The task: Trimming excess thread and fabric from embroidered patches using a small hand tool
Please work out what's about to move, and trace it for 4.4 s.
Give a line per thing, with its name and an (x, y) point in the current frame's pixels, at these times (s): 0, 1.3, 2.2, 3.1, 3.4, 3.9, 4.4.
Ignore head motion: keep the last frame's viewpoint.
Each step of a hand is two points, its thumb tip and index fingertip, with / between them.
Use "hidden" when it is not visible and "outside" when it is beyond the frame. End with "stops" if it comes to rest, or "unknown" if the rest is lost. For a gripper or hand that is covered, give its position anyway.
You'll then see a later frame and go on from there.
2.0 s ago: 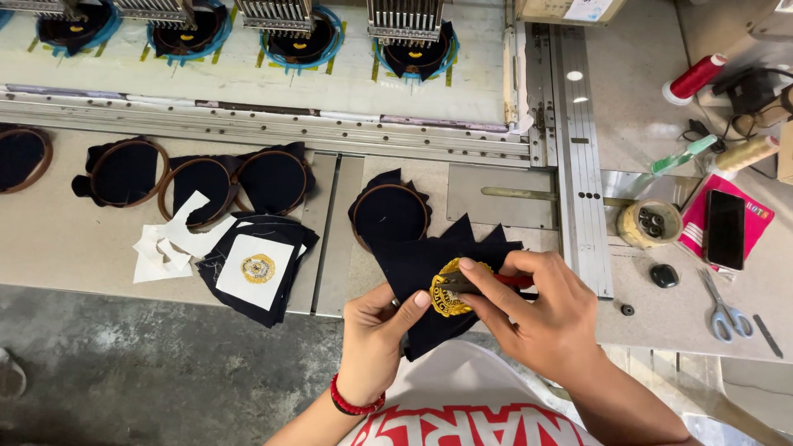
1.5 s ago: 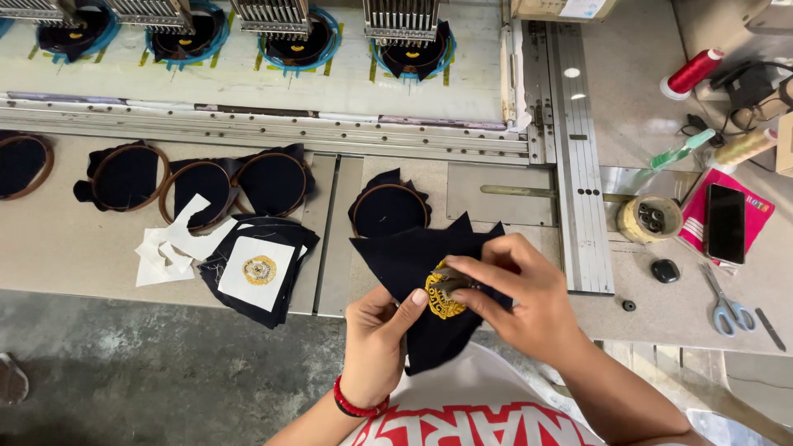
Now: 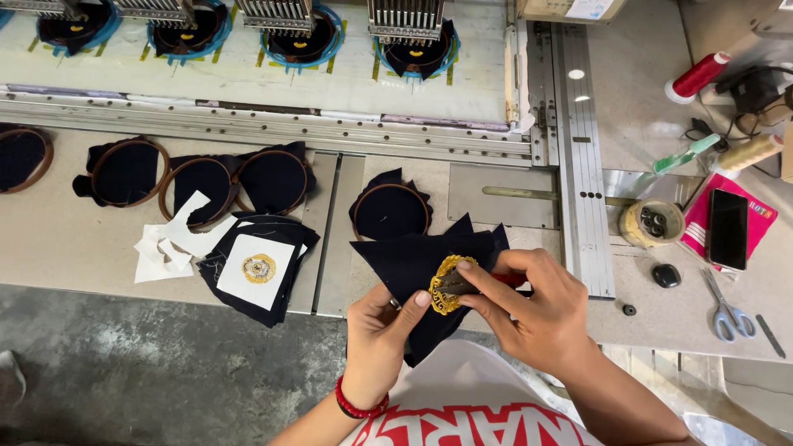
bunch of navy fabric patches with gold emblems: (444, 282) (435, 285) (432, 286) (444, 330) (446, 328) (452, 326) (453, 326)
left hand: (424, 295)/(430, 287) (420, 292)/(414, 306) (412, 295)/(420, 292) (428, 306)/(416, 331) (427, 304)/(442, 308) (434, 303)/(450, 306) (436, 301)/(448, 310)
right hand: (464, 289)/(464, 264) (455, 284)/(453, 265) (448, 288)/(449, 261) (482, 281)/(437, 312) (478, 290)/(455, 291) (474, 305)/(455, 288) (484, 294)/(461, 295)

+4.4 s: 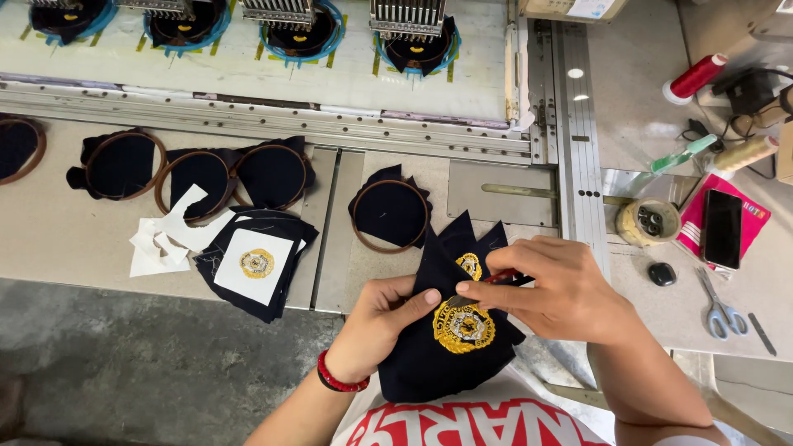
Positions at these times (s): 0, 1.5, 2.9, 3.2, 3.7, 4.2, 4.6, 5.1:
bunch of navy fabric patches with gold emblems: (454, 317) (440, 317) (462, 300) (465, 298) (468, 300) (455, 267) (453, 273) (449, 273)
red-handled thread snips: (488, 285) (466, 283) (497, 273) (501, 271) (514, 267) (504, 263) (500, 266) (489, 270)
left hand: (437, 293)/(448, 302) (419, 290)/(422, 311) (441, 280)/(450, 295) (445, 279)/(458, 290) (446, 278)/(461, 287) (430, 274)/(442, 266) (429, 280)/(439, 269) (428, 282)/(440, 274)
right hand: (486, 285)/(462, 286) (472, 277)/(431, 301) (486, 283)/(473, 265) (491, 279)/(478, 261) (514, 263)/(482, 267) (488, 278)/(480, 258) (487, 277)/(472, 260) (479, 272)/(464, 263)

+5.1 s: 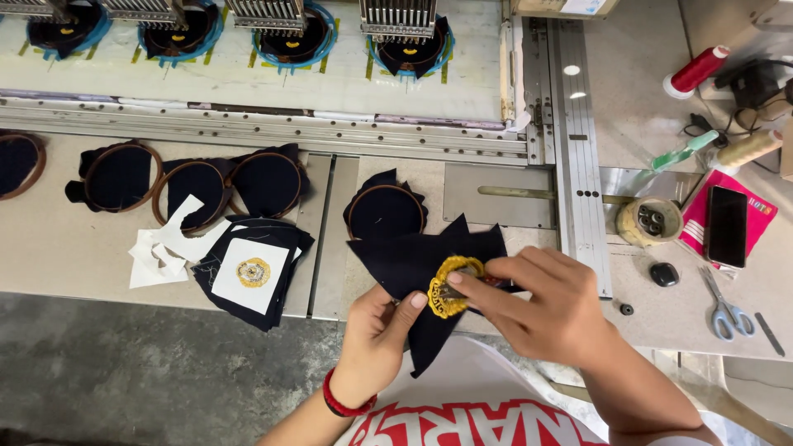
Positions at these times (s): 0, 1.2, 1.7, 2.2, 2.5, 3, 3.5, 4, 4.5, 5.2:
red-handled thread snips: (481, 285) (478, 288) (487, 284) (492, 280) (498, 278) (491, 274) (487, 287) (474, 295) (476, 296) (479, 290)
left hand: (421, 296)/(433, 286) (420, 289)/(435, 285) (427, 288)/(439, 275) (436, 286)/(445, 278) (438, 285)/(440, 293) (437, 285)/(448, 278) (429, 294)/(440, 293) (416, 300)/(429, 297) (418, 301)/(426, 310) (416, 299)/(418, 295)
right hand: (471, 286)/(455, 278) (463, 299)/(461, 278) (471, 291)/(470, 275) (481, 279)/(477, 269) (489, 277)/(482, 265) (477, 287)/(476, 258) (478, 285)/(468, 280) (464, 298)/(454, 286) (467, 306)/(458, 284) (462, 297)/(458, 273)

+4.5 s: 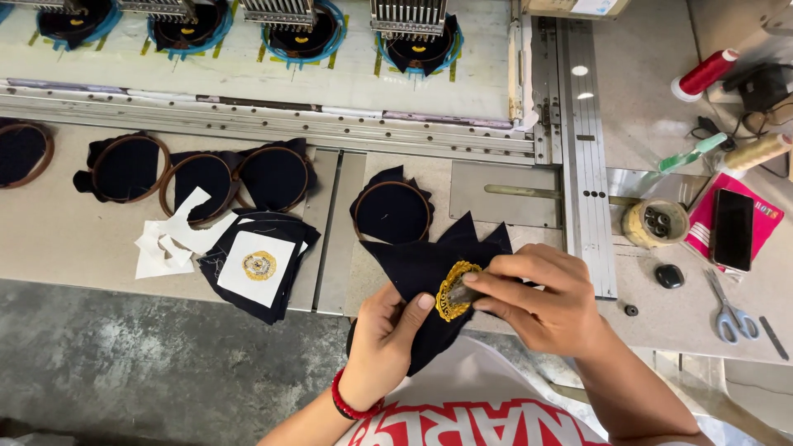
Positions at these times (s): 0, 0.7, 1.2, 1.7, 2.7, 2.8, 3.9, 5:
bunch of navy fabric patches with gold emblems: (445, 289) (447, 270) (453, 263) (451, 263) (452, 281) (451, 282) (440, 298) (441, 260)
red-handled thread snips: (487, 290) (489, 284) (531, 338) (561, 344) (511, 277) (510, 277) (497, 281) (519, 223)
left hand: (427, 294)/(435, 303) (425, 293)/(426, 289) (424, 287)/(428, 261) (417, 278)/(425, 254) (420, 297)/(428, 270) (420, 297)/(427, 269) (412, 314)/(418, 286) (380, 292)/(409, 278)
right hand: (477, 300)/(469, 278) (472, 290)/(469, 266) (480, 357)/(529, 231) (519, 372)/(495, 370) (505, 288)/(506, 264) (503, 290)/(505, 266) (494, 287)/(494, 269) (481, 243)/(490, 202)

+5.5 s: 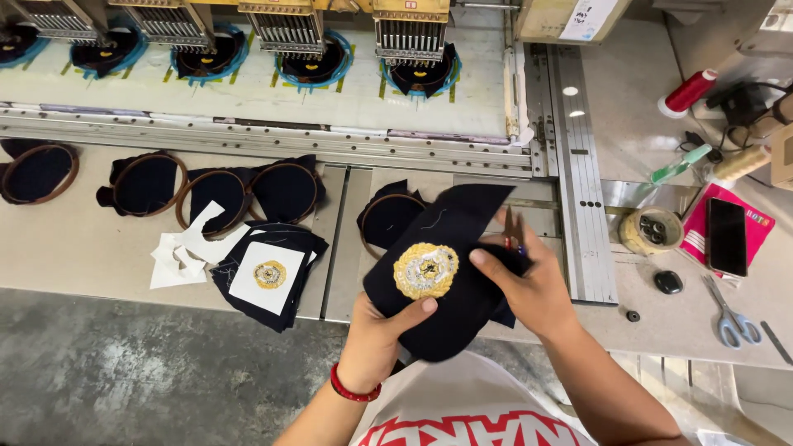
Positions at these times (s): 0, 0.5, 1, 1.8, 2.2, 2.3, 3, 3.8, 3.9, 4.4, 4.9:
bunch of navy fabric patches with gold emblems: (439, 271) (420, 266) (416, 268) (419, 263) (431, 268) (439, 274) (435, 266) (442, 273) (442, 275) (440, 283) (435, 285)
red-handled thread snips: (515, 240) (480, 285) (471, 278) (474, 281) (477, 275) (477, 274) (488, 270) (498, 272) (513, 265) (503, 267) (491, 277)
left hand: (434, 303)/(428, 265) (430, 304)/(425, 276) (415, 292)/(421, 267) (426, 289)/(432, 266) (438, 295)/(439, 276) (441, 296)/(434, 268) (427, 283)/(414, 313) (429, 290)/(437, 292) (425, 291)/(434, 291) (421, 296)/(428, 299) (417, 298)/(413, 317)
right hand: (478, 253)/(477, 239) (460, 292)/(454, 266) (455, 293)/(459, 263) (463, 296)/(462, 262) (466, 289)/(477, 270) (465, 288)/(476, 265) (475, 287)/(471, 250) (486, 284)/(492, 263) (494, 275)/(499, 251) (486, 281)/(493, 257) (477, 291)/(482, 270)

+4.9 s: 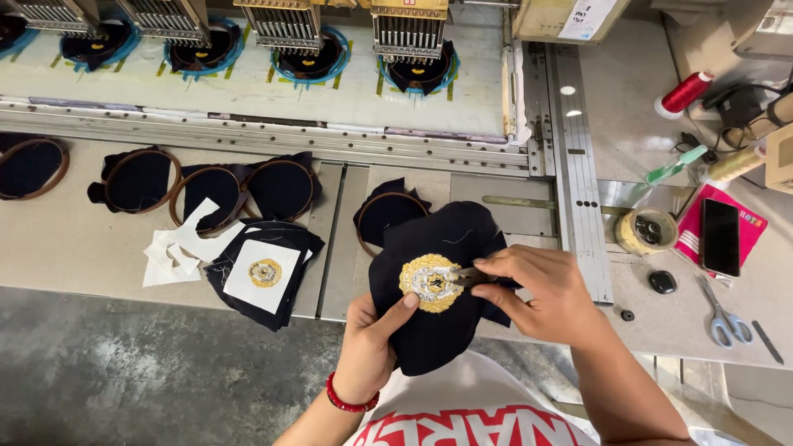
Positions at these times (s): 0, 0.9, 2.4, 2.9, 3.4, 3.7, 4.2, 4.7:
bunch of navy fabric patches with gold emblems: (432, 284) (441, 269) (468, 264) (460, 274) (468, 277) (469, 283) (468, 285) (445, 282)
red-handled thread snips: (488, 276) (507, 272) (543, 220) (524, 223) (539, 222) (540, 224) (541, 226) (529, 244)
left hand: (414, 297)/(410, 316) (425, 281)/(433, 277) (409, 269)/(409, 241) (417, 255)/(445, 250) (414, 271)/(417, 313) (414, 275)/(413, 318) (413, 275)/(395, 313) (436, 280)/(434, 251)
right hand: (474, 290)/(480, 269) (491, 281)/(496, 263) (496, 234)/(500, 188) (484, 242)/(469, 216) (499, 239)/(477, 224) (498, 241)/(478, 227) (498, 243)/(478, 229) (494, 255)/(482, 225)

